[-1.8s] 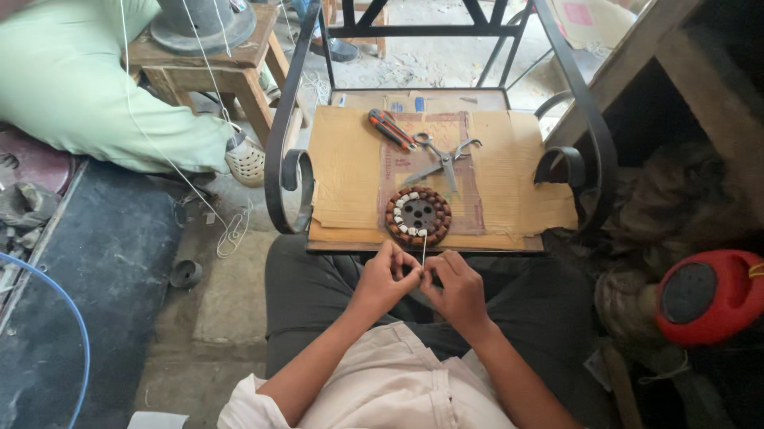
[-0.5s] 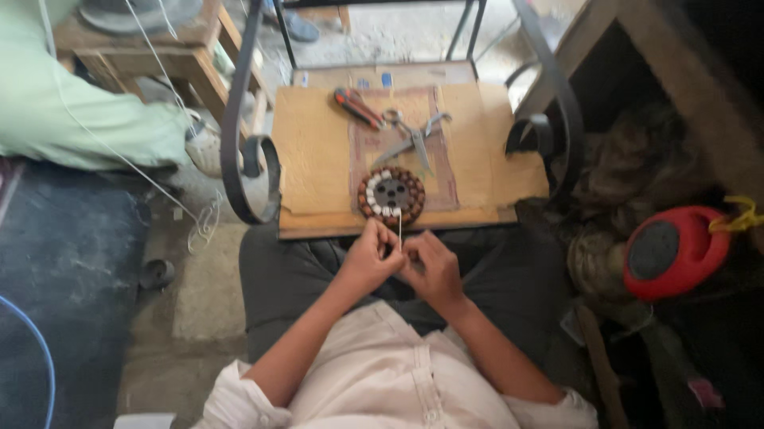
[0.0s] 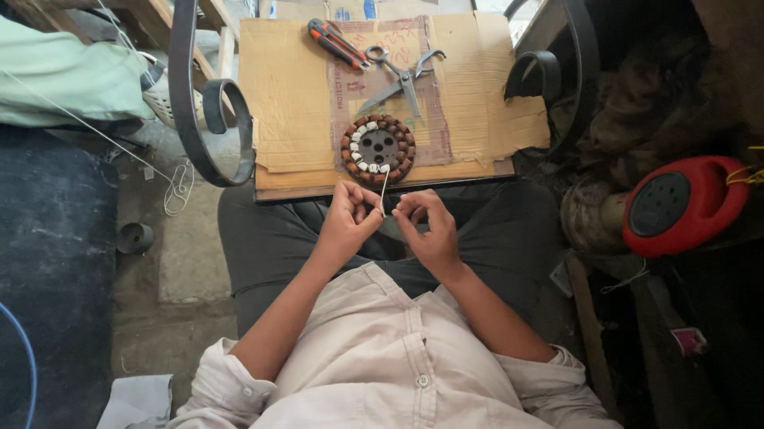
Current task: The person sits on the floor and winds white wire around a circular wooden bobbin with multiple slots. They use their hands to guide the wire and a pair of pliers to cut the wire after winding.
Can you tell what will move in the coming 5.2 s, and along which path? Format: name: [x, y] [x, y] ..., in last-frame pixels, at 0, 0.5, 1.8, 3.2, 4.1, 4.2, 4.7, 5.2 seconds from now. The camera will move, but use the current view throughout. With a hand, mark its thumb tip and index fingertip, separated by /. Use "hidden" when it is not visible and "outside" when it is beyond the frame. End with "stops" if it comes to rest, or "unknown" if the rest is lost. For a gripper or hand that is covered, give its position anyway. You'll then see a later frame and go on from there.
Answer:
left hand: [381, 210]/[360, 199] [380, 211]/[360, 200] [384, 226]/[368, 214] [384, 216]/[367, 204] [381, 219]/[364, 206] [381, 217]/[363, 206] [378, 217]/[360, 211] [377, 225]/[363, 218]
right hand: [396, 212]/[406, 198] [380, 230]/[387, 219] [391, 233]/[394, 233] [395, 222]/[402, 223] [392, 230]/[397, 228] [391, 229]/[396, 224] [390, 227]/[393, 224] [391, 224]/[389, 210]

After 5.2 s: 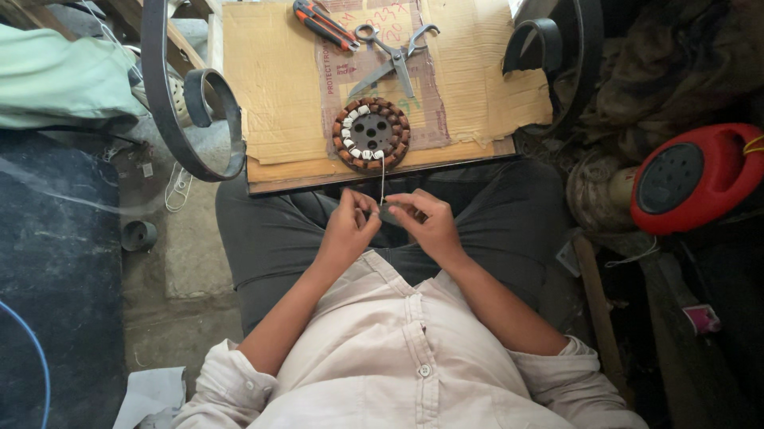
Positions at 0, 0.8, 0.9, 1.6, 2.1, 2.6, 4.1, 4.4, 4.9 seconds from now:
left hand: [377, 214]/[362, 208] [383, 209]/[368, 201] [384, 210]/[368, 199] [391, 208]/[374, 196] [389, 210]/[368, 195] [390, 204]/[373, 195] [387, 210]/[365, 197] [388, 204]/[370, 199] [378, 210]/[374, 210]
right hand: [391, 213]/[388, 198] [396, 208]/[394, 201] [397, 207]/[397, 200] [401, 211]/[401, 204] [400, 214]/[398, 204] [403, 212]/[402, 203] [401, 219]/[398, 211] stops

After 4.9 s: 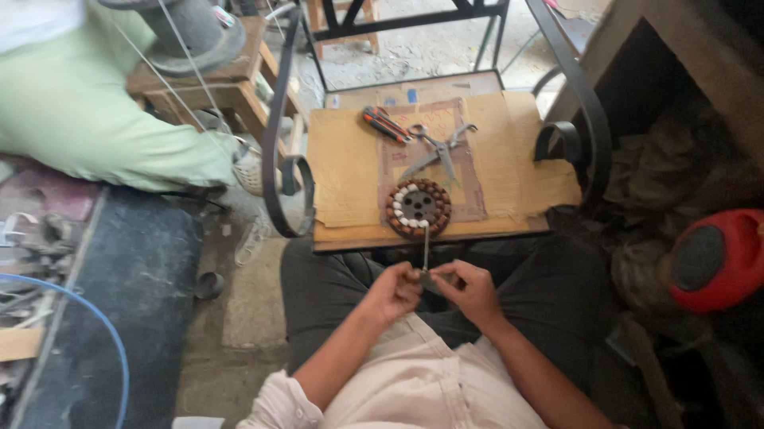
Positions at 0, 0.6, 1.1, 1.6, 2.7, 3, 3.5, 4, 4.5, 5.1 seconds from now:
orange and black utility knife: [387, 125] [387, 125] [387, 125] [387, 125] [388, 137] [421, 140] [448, 221] [428, 251] [514, 254] [426, 268]
left hand: [418, 275]/[414, 274] [424, 269]/[431, 271] [417, 287]/[420, 290] [413, 288]/[419, 290] [416, 287]/[420, 289] [413, 286]/[419, 288] [410, 290]/[416, 293] [412, 289]/[416, 291] [413, 293]/[417, 290] [417, 301]/[420, 298]
right hand: [437, 282]/[439, 275] [427, 299]/[441, 297] [463, 221]/[470, 225] [461, 161]/[468, 152] [400, 142]/[402, 133] [457, 109]/[452, 103] [447, 208]/[429, 190] [434, 246]/[422, 225] [511, 287]/[496, 252] [441, 295]/[428, 280]

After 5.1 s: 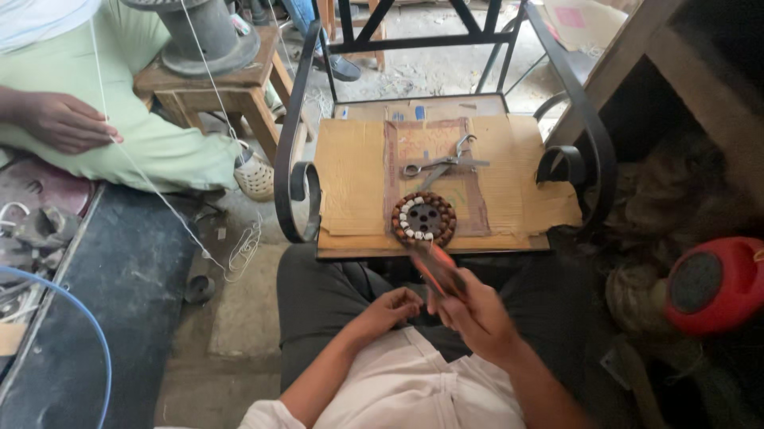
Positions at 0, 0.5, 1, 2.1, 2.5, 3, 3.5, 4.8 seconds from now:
orange and black utility knife: [438, 271] [432, 276] [444, 272] [628, 372] [465, 268] [485, 261] [520, 287] [460, 258]
left hand: [416, 304]/[419, 301] [418, 310]/[420, 307] [417, 306]/[419, 304] [416, 306]/[418, 306] [413, 304]/[406, 278] [416, 301]/[418, 301] [419, 299]/[421, 297] [422, 300]/[414, 300]
right hand: [450, 299]/[437, 284] [447, 298]/[439, 287] [454, 293]/[442, 278] [603, 404]/[552, 367] [480, 289]/[465, 289] [494, 281]/[477, 281] [519, 302]/[500, 283] [458, 279]/[450, 275]

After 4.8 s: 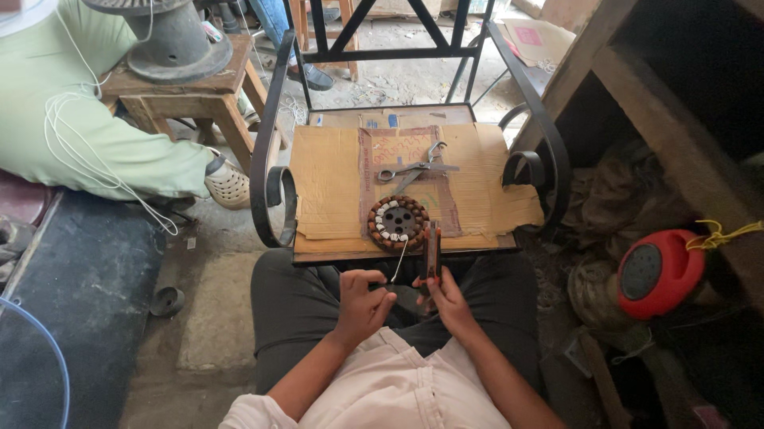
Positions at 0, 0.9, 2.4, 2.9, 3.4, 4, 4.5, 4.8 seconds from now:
orange and black utility knife: [432, 259] [469, 256] [439, 250] [439, 256] [428, 265] [429, 264] [426, 266] [431, 261]
white wire: [398, 269] [402, 262] [404, 263] [405, 268] [409, 269] [413, 266] [410, 249] [410, 249]
left hand: [396, 299]/[388, 299] [397, 287]/[395, 298] [404, 294]/[399, 305] [407, 301]/[399, 306] [401, 299]/[410, 294] [409, 307]/[422, 300] [428, 351]/[436, 349] [379, 269]/[386, 266]
right hand: [431, 280]/[423, 277] [464, 279]/[453, 268] [441, 273]/[431, 273] [442, 278]/[434, 270] [428, 285]/[424, 271] [426, 285]/[424, 268] [423, 286]/[417, 273] [429, 285]/[423, 271]

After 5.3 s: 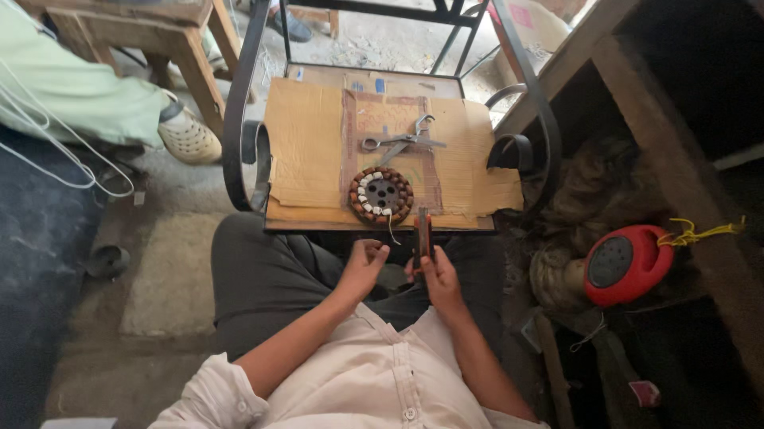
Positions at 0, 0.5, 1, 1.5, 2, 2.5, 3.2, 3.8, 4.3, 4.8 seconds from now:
orange and black utility knife: [423, 241] [431, 248] [429, 245] [407, 263] [396, 261] [400, 270] [413, 267] stops
white wire: [392, 235] [387, 234] [393, 233] [388, 247] [380, 253] [389, 274] [382, 269] stops
left hand: [386, 249]/[377, 244] [381, 245]/[395, 255] [391, 254]/[389, 240] [384, 267]/[387, 277] [372, 271]/[369, 279] [381, 290]/[374, 297] [374, 280]/[365, 294] [376, 286]/[371, 298] [376, 278]/[377, 286] [379, 276]/[378, 285]
right hand: [425, 257]/[416, 258] [442, 258]/[427, 251] [433, 254]/[426, 242] [404, 267]/[402, 263] [387, 259]/[393, 251] [397, 271]/[398, 262] [389, 278]/[386, 264] [389, 276]/[390, 274] stops

